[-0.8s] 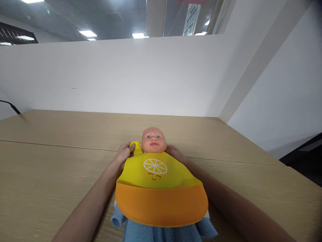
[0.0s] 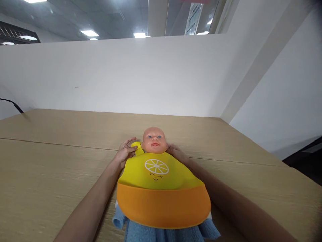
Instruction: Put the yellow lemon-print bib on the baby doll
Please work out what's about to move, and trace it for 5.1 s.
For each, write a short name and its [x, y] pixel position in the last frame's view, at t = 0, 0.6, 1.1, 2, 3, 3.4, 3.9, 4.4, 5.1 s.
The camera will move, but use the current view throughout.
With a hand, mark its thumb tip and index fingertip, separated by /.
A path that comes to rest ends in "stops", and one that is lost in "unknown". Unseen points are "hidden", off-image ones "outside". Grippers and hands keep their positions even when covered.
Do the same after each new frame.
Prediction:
left hand: [139, 148]/[136, 138] [142, 148]/[140, 147] [141, 146]/[140, 146] [140, 145]/[141, 150] [140, 147]/[141, 150] [141, 149]/[141, 150] [139, 151]/[140, 150] stops

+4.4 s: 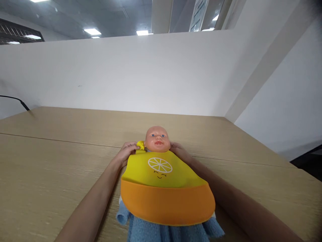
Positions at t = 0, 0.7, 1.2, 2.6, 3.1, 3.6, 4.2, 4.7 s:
yellow lemon-print bib with orange pocket: [165, 185] [166, 186] [166, 186] [162, 179] [161, 175] [160, 175] stops
left hand: [142, 148]/[140, 149] [143, 148]/[141, 148] [142, 146]/[139, 147] [140, 159]/[144, 150] [138, 159]/[142, 155] [137, 160]/[141, 157] [136, 166]/[138, 155] [124, 190]/[128, 181]
right hand: [165, 149]/[160, 149] [164, 149]/[160, 150] [164, 149]/[157, 145] [177, 163]/[170, 158] [181, 163]/[177, 158] [180, 161]/[176, 152] [182, 162]/[179, 155] [201, 195]/[195, 185]

